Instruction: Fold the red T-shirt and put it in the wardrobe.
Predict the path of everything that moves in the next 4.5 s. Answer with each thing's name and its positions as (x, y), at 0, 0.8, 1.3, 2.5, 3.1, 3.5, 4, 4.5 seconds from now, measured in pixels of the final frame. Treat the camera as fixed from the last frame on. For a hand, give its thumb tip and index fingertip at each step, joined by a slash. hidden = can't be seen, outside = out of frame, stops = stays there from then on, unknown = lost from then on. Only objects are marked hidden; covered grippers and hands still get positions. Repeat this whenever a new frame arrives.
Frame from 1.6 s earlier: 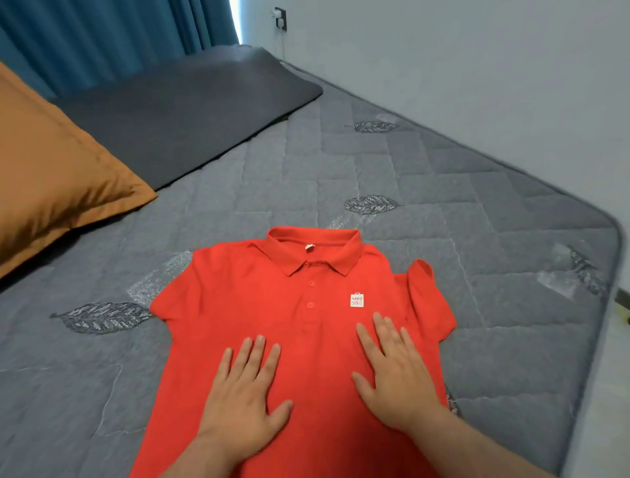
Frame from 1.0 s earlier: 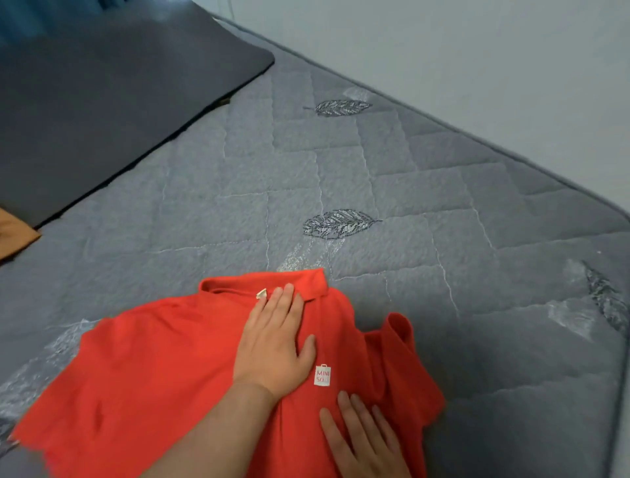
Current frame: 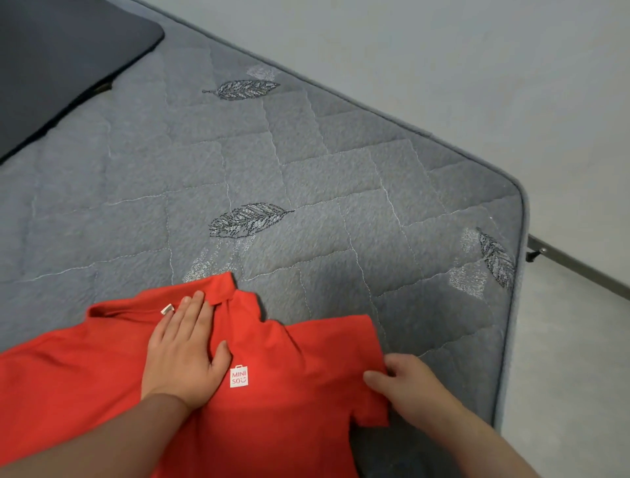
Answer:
red polo T-shirt: (202, 419) (189, 431) (190, 435) (186, 438) (144, 403) (131, 403) (125, 437) outside
left hand: (222, 345)/(205, 313) (218, 342)/(205, 311) (218, 340)/(207, 309) outside outside outside outside outside
right hand: (360, 378)/(372, 392) (265, 406)/(260, 365) (257, 407)/(268, 350) outside/(25, 406) (27, 474)/(43, 393) (28, 471)/(48, 391) (28, 470)/(52, 395) (110, 466)/(122, 428)

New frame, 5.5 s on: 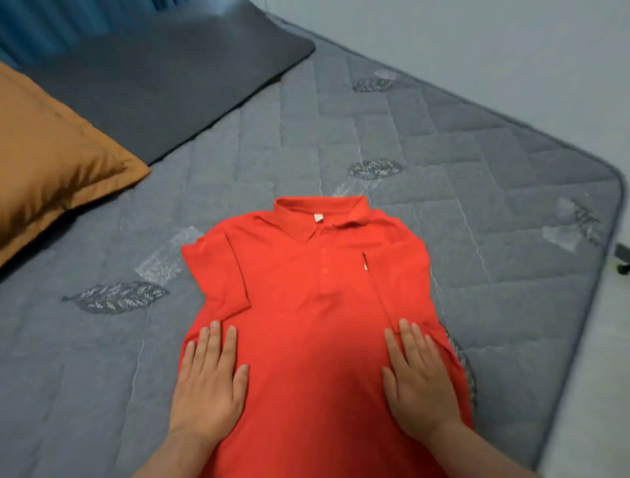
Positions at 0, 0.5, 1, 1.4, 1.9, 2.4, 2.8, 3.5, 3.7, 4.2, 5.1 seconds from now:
red polo T-shirt: (320, 360) (321, 378) (319, 317) (314, 268) (312, 276) (313, 275) (313, 272) (362, 375) (333, 343) (333, 339) (273, 319)
left hand: (241, 363)/(226, 330) outside (154, 330)/(194, 318) (200, 178)/(206, 174) (270, 261)/(261, 235) (267, 258)/(259, 234) (219, 326)/(199, 327) (32, 314)/(104, 256) (199, 259)/(209, 258) (361, 329)/(358, 309) (288, 223)/(285, 226)
right hand: (387, 369)/(391, 334) outside (472, 364)/(464, 356) (407, 183)/(406, 175) (357, 265)/(362, 238) (365, 260)/(370, 237) (416, 327)/(428, 328) outside (474, 264)/(466, 264) (444, 364)/(458, 379) (251, 356)/(242, 310)

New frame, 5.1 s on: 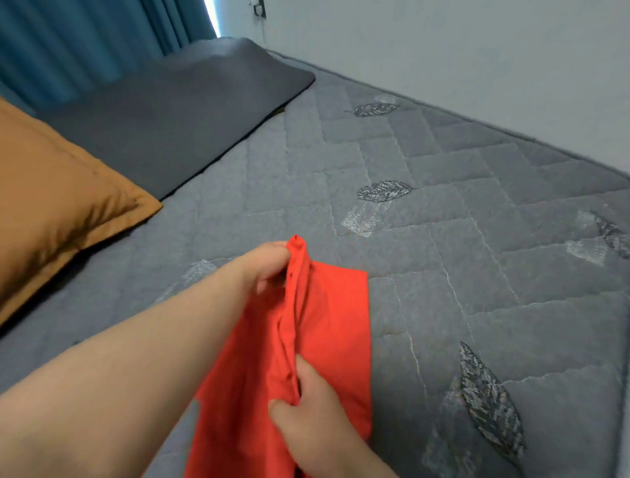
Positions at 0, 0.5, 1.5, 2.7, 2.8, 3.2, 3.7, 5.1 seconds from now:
red polo T-shirt: (295, 360) (273, 375) outside (296, 433) (297, 433) (299, 429) (292, 428) hidden
left hand: (305, 255)/(303, 259) (225, 377)/(217, 381) outside (279, 434)/(272, 387) (279, 434)/(273, 387) (283, 438)/(275, 385) (276, 436)/(243, 382) unknown
right hand: (276, 406)/(264, 353) (295, 430)/(288, 411) outside (320, 413)/(330, 369) (320, 414)/(331, 369) stops

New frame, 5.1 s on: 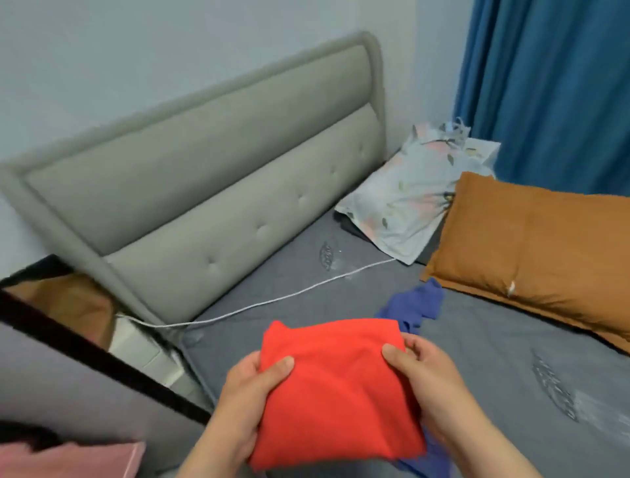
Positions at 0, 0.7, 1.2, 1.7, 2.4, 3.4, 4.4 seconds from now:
right hand: (378, 356)/(377, 346) outside unknown

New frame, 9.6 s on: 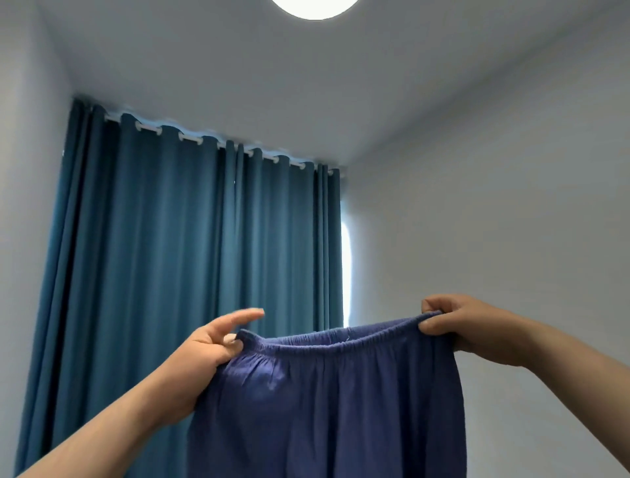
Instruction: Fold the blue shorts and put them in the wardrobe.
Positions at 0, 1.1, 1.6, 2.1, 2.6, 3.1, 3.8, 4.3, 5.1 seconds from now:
blue shorts: (330, 409) (340, 415) (350, 437) outside outside outside outside outside outside
left hand: (247, 348)/(268, 331) (339, 364)/(333, 376) (330, 424)/(330, 399) (324, 455)/(324, 400) outside outside outside outside outside
right hand: (424, 333)/(441, 325) (332, 325)/(339, 341) (377, 366)/(374, 348) (344, 426)/(329, 413) outside outside outside outside outside

